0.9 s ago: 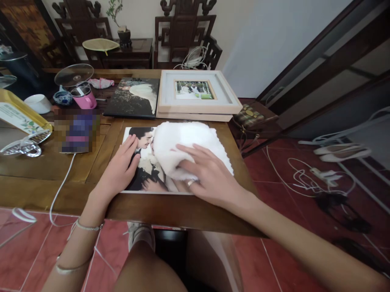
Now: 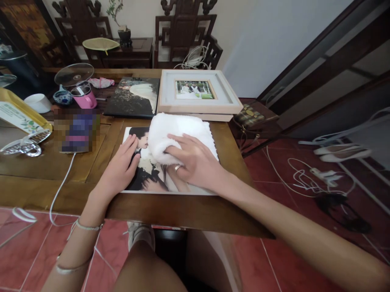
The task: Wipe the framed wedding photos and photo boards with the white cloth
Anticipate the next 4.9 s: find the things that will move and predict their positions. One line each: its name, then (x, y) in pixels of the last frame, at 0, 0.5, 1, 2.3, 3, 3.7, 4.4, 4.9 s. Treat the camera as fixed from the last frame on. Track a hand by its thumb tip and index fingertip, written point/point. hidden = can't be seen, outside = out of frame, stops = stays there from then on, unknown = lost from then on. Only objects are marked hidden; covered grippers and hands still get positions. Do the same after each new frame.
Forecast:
fluffy white cloth: (179, 136) (176, 172) (173, 135) (173, 162) (173, 122) (177, 173) (170, 169) (185, 141)
wedding portrait photo board with yellow stand: (162, 167) (163, 138) (161, 167) (149, 132) (165, 162) (164, 139) (165, 134) (157, 164)
right hand: (179, 166)/(164, 155) (186, 210)/(160, 200) (173, 165)/(156, 154) (183, 200)/(159, 188) (169, 147)/(157, 138) (193, 211)/(164, 201) (175, 207)/(153, 200) (190, 169)/(171, 163)

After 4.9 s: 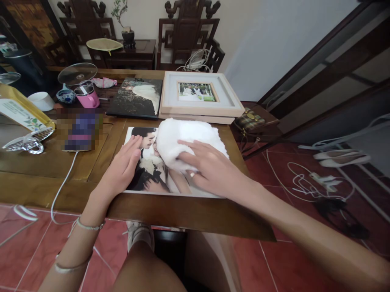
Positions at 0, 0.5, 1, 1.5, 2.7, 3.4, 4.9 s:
fluffy white cloth: (188, 142) (166, 176) (164, 140) (169, 122) (185, 175) (193, 133) (198, 155)
wedding portrait photo board with yellow stand: (160, 164) (179, 142) (162, 170) (168, 163) (145, 155) (169, 160) (162, 160)
left hand: (140, 151)/(143, 138) (132, 149)/(141, 130) (145, 155)/(151, 143) (143, 155)/(144, 142) stops
right hand: (193, 170)/(174, 163) (177, 212)/(153, 211) (170, 162)/(153, 160) (167, 143)/(153, 139) (192, 209)/(172, 204) (197, 158)/(182, 154) (212, 184)/(191, 183)

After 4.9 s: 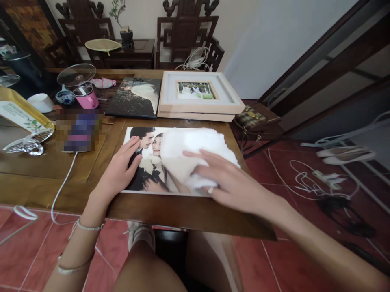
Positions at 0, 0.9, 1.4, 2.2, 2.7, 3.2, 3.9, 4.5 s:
fluffy white cloth: (196, 154) (201, 180) (202, 129) (201, 139) (205, 176) (194, 135) (179, 165) (151, 151)
wedding portrait photo board with yellow stand: (161, 160) (164, 153) (168, 159) (168, 159) (161, 158) (167, 159) (162, 133) (190, 154)
left hand: (142, 155)/(144, 141) (142, 155)/(143, 141) (143, 155)/(143, 141) (143, 155)/(145, 141) (142, 155)/(144, 141) (143, 155)/(144, 141) (141, 154)/(145, 141) (119, 139)/(123, 138)
right hand: (211, 184)/(190, 182) (230, 218)/(207, 220) (208, 150)/(204, 148) (209, 166)/(198, 164) (218, 215)/(202, 216) (198, 160)/(185, 157) (195, 198)/(169, 190) (156, 185)/(137, 178)

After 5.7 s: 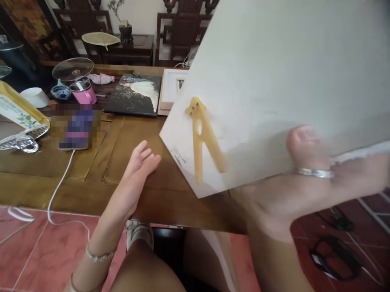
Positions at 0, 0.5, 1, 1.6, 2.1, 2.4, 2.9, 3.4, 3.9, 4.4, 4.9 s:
fluffy white cloth: (360, 154) (249, 193) (254, 143) (209, 155) (206, 156) (204, 146) (208, 173) (195, 128) (209, 184) (189, 143) (181, 144)
wedding portrait photo board with yellow stand: (268, 93) (203, 147) (170, 159) (167, 159) (166, 158) (166, 158) (163, 158) (167, 158) (164, 157) (153, 161) (148, 165)
left hand: (157, 154)/(146, 141) (144, 149)/(145, 147) (126, 149)/(133, 147) (137, 149)/(135, 147) (145, 161)/(134, 154) (144, 160)/(144, 145) (137, 157)/(140, 144) stops
right hand: (291, 143)/(330, 88) (278, 164)/(248, 131) (250, 172)/(256, 188) (218, 180)/(200, 186) (215, 181)/(194, 183) (213, 174)/(190, 167) (221, 204)/(195, 202) (204, 152)/(183, 146) (234, 219)/(201, 216) (189, 174)/(167, 164) (181, 171)/(161, 161)

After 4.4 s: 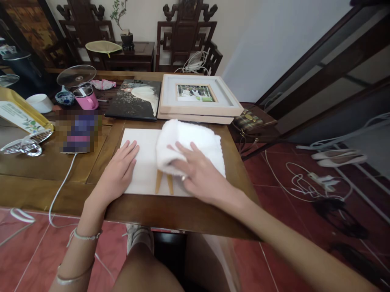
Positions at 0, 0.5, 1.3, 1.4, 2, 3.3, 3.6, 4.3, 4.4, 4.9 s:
fluffy white cloth: (188, 146) (180, 146) (168, 144) (168, 137) (168, 186) (161, 141) (152, 186) (150, 128) (160, 130) (206, 173)
wedding portrait photo board with yellow stand: (152, 164) (148, 167) (154, 178) (162, 170) (167, 145) (146, 176) (177, 151) (167, 165) stops
left hand: (136, 160)/(142, 147) (136, 161)/(141, 147) (135, 161)/(142, 147) (135, 161)/(141, 147) (134, 163)/(141, 150) (125, 153)/(128, 133) (113, 149)/(125, 132) (136, 159)/(140, 147) stops
right hand: (188, 176)/(166, 167) (180, 174)/(161, 164) (163, 171)/(149, 164) (158, 161)/(149, 154) (158, 223)/(144, 214) (148, 167)/(138, 161) (147, 223)/(136, 220) (135, 139)/(133, 143) (147, 139)/(147, 146) (209, 199)/(205, 208)

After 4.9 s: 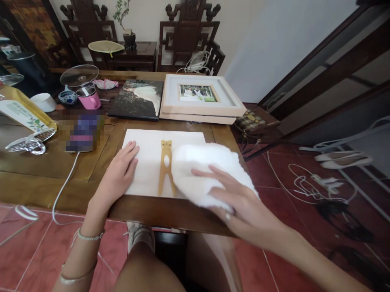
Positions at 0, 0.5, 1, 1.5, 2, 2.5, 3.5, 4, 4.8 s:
fluffy white cloth: (208, 172) (198, 132) (210, 191) (192, 133) (186, 181) (174, 145) (172, 160) (172, 138) (173, 147)
wedding portrait photo board with yellow stand: (167, 163) (168, 162) (166, 161) (168, 163) (166, 145) (152, 177) (137, 163) (165, 170) (162, 174)
right hand: (212, 198)/(207, 207) (189, 146)/(183, 145) (217, 226)/(210, 236) (178, 150)/(171, 146) (183, 216)/(171, 215) (158, 173)/(150, 171) (159, 190)/(148, 188) (155, 160)/(149, 156) (168, 169)/(157, 173)

